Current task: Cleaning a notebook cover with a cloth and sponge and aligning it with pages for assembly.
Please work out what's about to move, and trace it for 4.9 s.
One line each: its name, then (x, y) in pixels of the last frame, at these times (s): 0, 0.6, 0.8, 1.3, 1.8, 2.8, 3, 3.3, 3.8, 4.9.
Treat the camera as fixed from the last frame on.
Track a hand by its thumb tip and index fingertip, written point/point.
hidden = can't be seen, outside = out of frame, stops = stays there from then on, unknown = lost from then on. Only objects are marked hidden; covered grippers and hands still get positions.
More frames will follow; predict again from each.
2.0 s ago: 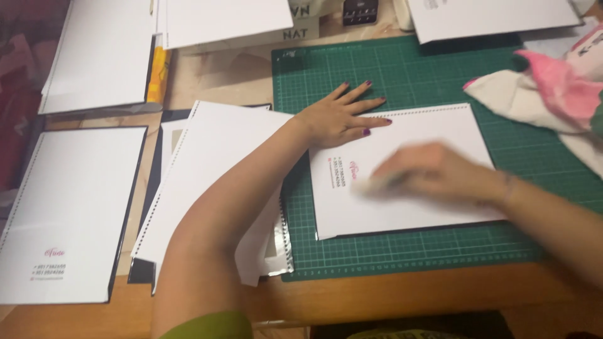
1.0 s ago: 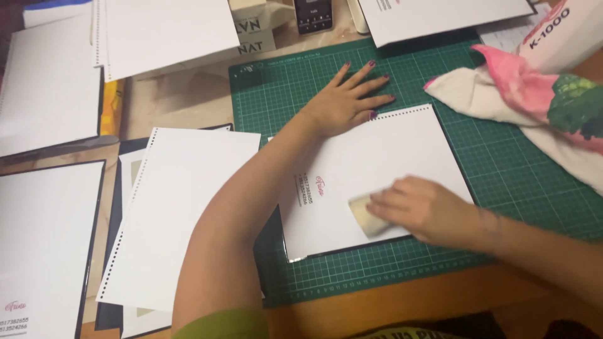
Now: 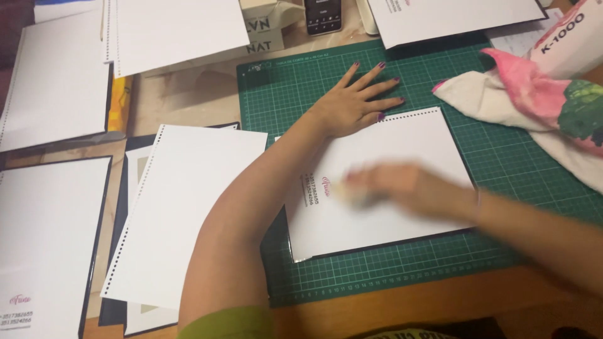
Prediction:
beige rectangular sponge: (352, 192) (402, 148) (405, 133) (408, 153) (406, 140) (427, 190) (429, 191) (406, 140) (399, 214) (422, 203)
left hand: (384, 114)/(403, 100) (386, 111)/(407, 95) (415, 110)/(435, 89) (420, 108)/(440, 84) (419, 108)/(439, 88) (418, 110)/(437, 90) (421, 115)/(442, 91) (402, 110)/(419, 92) (378, 148)/(393, 131) (382, 151)/(397, 130)
right hand: (374, 188)/(351, 179) (423, 152)/(404, 143) (418, 137)/(402, 127) (452, 158)/(412, 144) (429, 137)/(410, 134) (444, 189)/(437, 187) (446, 190)/(433, 187) (422, 145)/(402, 137) (409, 208)/(391, 215) (420, 212)/(421, 222)

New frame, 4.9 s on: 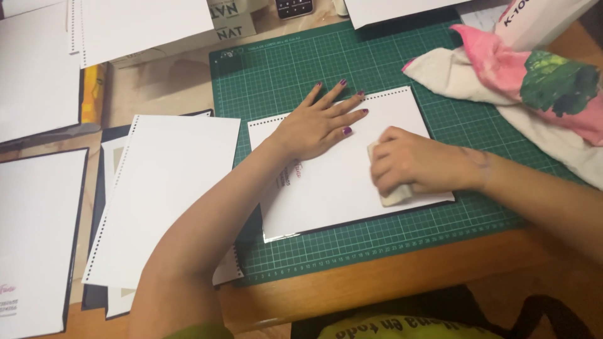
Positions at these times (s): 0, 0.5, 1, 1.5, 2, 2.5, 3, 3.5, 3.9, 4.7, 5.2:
beige rectangular sponge: (390, 179) (400, 120) (389, 120) (419, 165) (433, 189) (449, 204) (463, 182) (468, 121) (512, 71) (557, 59) (561, 76)
pink and white cloth with green print: (523, 89) (523, 89) (523, 89) (523, 89) (523, 89) (523, 89) (523, 89) (523, 89) (523, 89) (527, 99) (512, 98)
left hand: (352, 131)/(368, 109) (365, 120)/(379, 98) (388, 106)/(403, 95) (392, 103)/(407, 93) (391, 105)/(407, 94) (389, 106)/(407, 95) (388, 106)/(405, 95) (399, 100)/(412, 81) (406, 71)/(421, 41) (485, 69)/(494, 64) (454, 63)/(458, 52)
right hand: (388, 188)/(389, 198) (416, 109)/(399, 110) (409, 118)/(389, 114) (423, 170)/(428, 166) (452, 186)/(440, 187) (471, 198)/(447, 202) (462, 190)/(440, 191) (467, 114)/(446, 91) (512, 67)/(522, 47) (564, 63)/(576, 18) (570, 89)/(552, 70)

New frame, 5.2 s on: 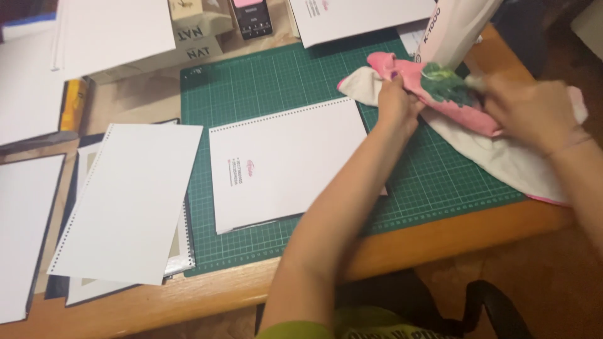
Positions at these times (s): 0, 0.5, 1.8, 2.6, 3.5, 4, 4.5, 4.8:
beige rectangular sponge: (481, 86) (441, 78) (289, 201) (275, 197) (238, 207) (249, 196) (220, 211) (272, 176)
pink and white cloth with green print: (457, 108) (397, 72) stops
left hand: (399, 76)/(402, 67) (329, 82)/(339, 100) (401, 228)/(371, 182) (370, 219)/(345, 181) (373, 220)/(352, 183) (372, 217)/(353, 180) (372, 217)/(351, 175) (373, 220)/(354, 183)
right hand: (489, 97)/(473, 81) (461, 39)/(405, 52) (285, 202)/(297, 197) (277, 208)/(281, 197) (240, 216)/(242, 201) (252, 202)/(251, 193) (222, 226)/(227, 206) (273, 175)/(276, 175)

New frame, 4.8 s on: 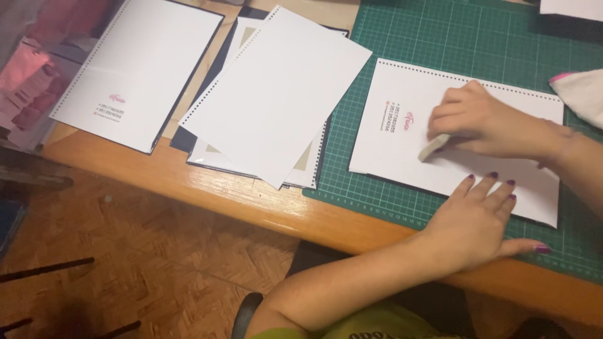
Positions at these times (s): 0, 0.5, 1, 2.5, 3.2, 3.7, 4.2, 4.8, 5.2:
beige rectangular sponge: (434, 146) (378, 118) (431, 110) (424, 98) (409, 95) (441, 39) (396, 69) (371, 108) (355, 158)
left hand: (540, 248)/(511, 196) (538, 245)/(512, 195) (540, 250)/(512, 199) (485, 196)/(458, 153) (485, 196)/(458, 154) (494, 202)/(463, 153) (383, 57)/(390, 20) (397, 71)/(404, 23) (399, 71)/(404, 24)
right hand: (437, 146)/(437, 147) (384, 116)/(374, 114) (447, 130)/(421, 121) (428, 102)/(410, 111) (399, 125)/(394, 107) (444, 53)/(437, 37) (414, 79)/(400, 72) (383, 114)/(374, 111) (355, 162)/(360, 164)

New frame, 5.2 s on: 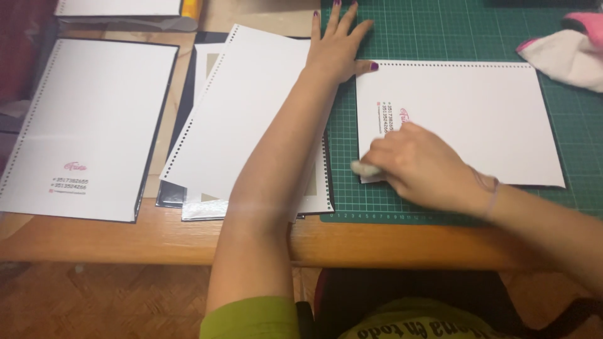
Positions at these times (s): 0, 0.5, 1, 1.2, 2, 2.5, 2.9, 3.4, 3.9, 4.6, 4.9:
beige rectangular sponge: (366, 169) (371, 196) (409, 148) (436, 140) outside outside outside (474, 175) (415, 163) (546, 168) (597, 172)
pink and white cloth with green print: (568, 55) (568, 55) (568, 55) (568, 55) outside outside outside outside stops
left hand: (376, 68)/(370, 21) (377, 68)/(375, 21) (393, 90)/(397, 57) (395, 97)/(404, 70) outside/(602, 98) outside outside (387, 113)/(400, 82) (384, 128)/(386, 91) (380, 132)/(389, 92) (378, 130)/(389, 91)
right hand: (367, 174)/(371, 174) (389, 185)/(378, 194) (407, 154)/(395, 145) (419, 137)/(415, 138) outside outside outside (484, 170)/(458, 173) (416, 174)/(402, 183) (545, 176)/(524, 190) (597, 177)/(571, 193)

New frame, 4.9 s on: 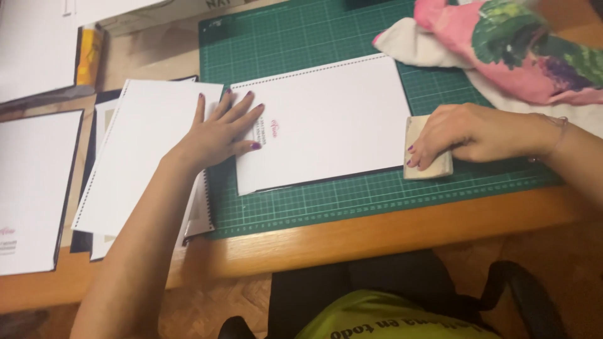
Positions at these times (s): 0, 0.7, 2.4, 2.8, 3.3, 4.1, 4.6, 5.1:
beige rectangular sponge: (427, 148) (476, 102) outside (335, 28) (341, 26) stops
pink and white cloth with green print: (499, 55) (499, 55) (510, 81) (531, 56) (515, 47) (507, 77) (483, 60) outside
left hand: (256, 144)/(261, 106) (268, 125)/(277, 95) (515, 82)/(513, 88) (481, 44)/(481, 54) (463, 8)/(449, 26) (504, 30)/(520, 9) (370, 110)/(359, 70) (371, 106)/(360, 73)
right hand: (440, 151)/(416, 171) (488, 109)/(470, 90) outside (346, 40)/(350, 42) (502, 71)/(524, 28) (507, 9)/outside (485, 13)/(479, 16) (588, 54)/(575, 35)

